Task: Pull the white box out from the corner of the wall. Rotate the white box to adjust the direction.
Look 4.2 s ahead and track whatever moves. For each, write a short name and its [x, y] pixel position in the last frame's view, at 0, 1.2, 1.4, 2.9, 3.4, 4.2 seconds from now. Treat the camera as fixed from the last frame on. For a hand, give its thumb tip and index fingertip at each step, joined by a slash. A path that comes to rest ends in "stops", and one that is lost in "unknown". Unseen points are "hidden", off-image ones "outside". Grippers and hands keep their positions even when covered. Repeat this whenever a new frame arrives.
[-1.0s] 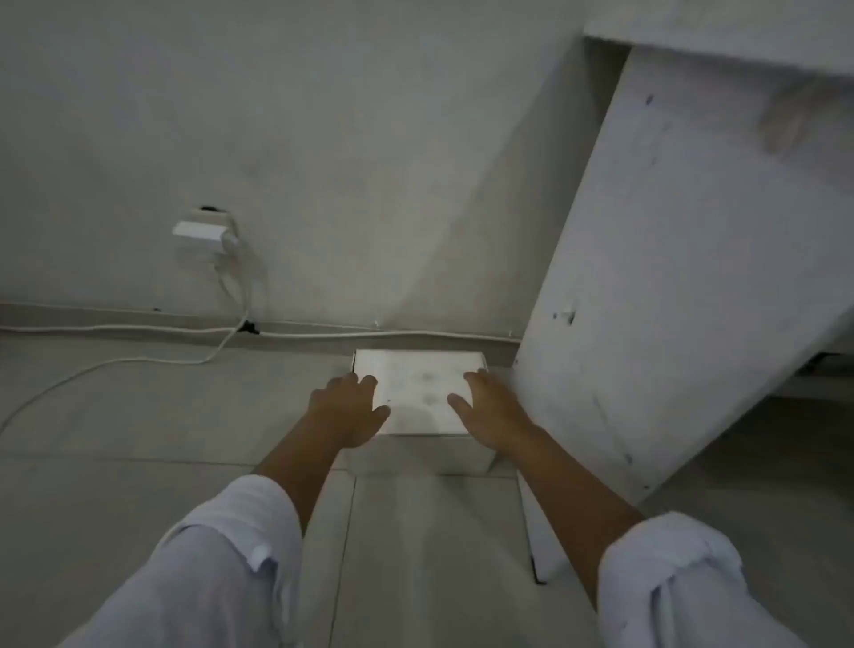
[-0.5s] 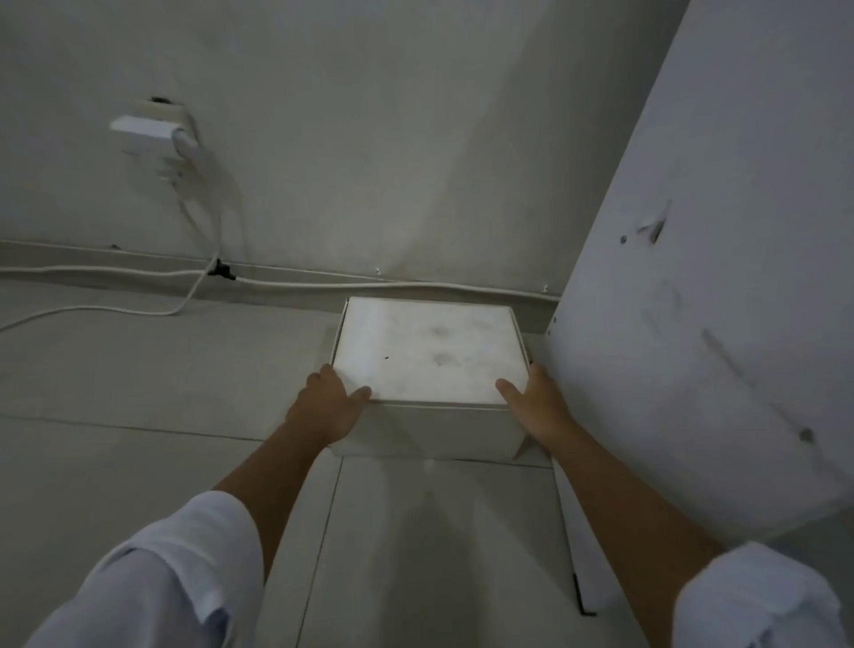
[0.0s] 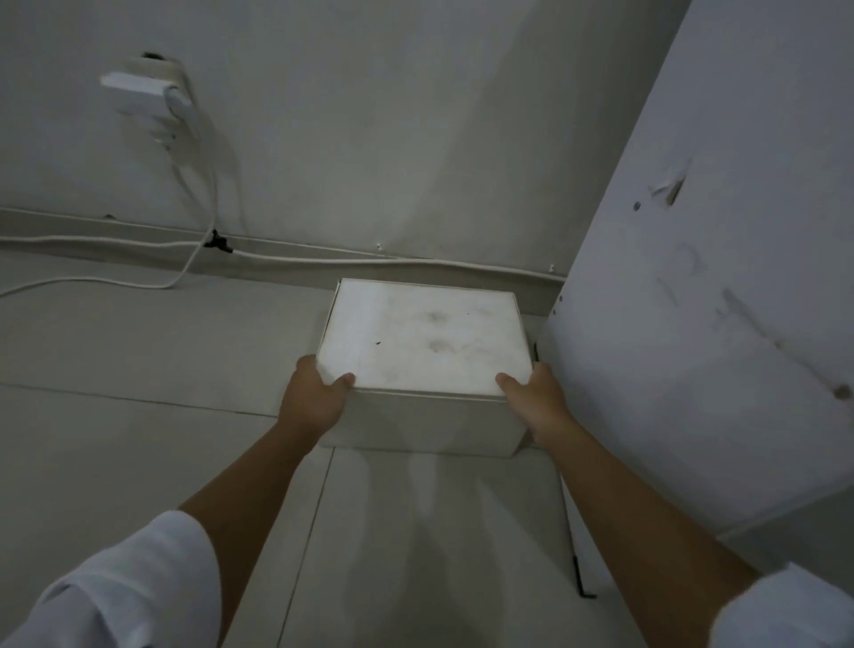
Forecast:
white cardboard box: [426, 347] [383, 641] outside outside outside outside
left hand: [350, 374]/[327, 366] outside outside outside [704, 647]/[621, 568] outside
right hand: [498, 374]/[522, 375] [507, 640]/[610, 587] outside/[640, 645] outside outside outside

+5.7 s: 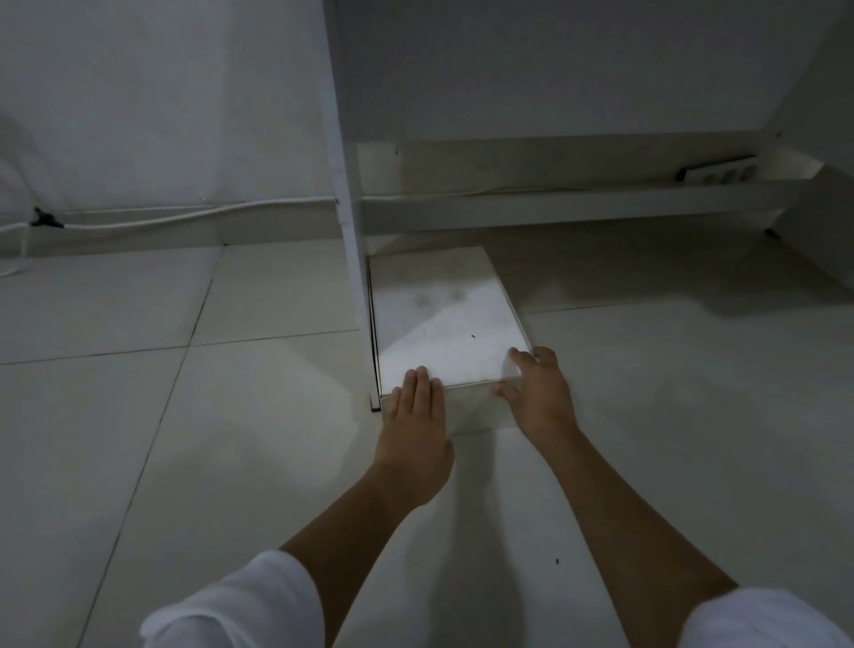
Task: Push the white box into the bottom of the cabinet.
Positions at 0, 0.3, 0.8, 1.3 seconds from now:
white cardboard box: [442, 322] [438, 302] [436, 288] [434, 290]
left hand: [448, 430]/[431, 370] [447, 413]/[427, 349] [446, 403]/[424, 330] [429, 400]/[416, 334]
right hand: [495, 384]/[510, 352] [490, 358]/[506, 327] [486, 350]/[502, 310] [489, 357]/[500, 318]

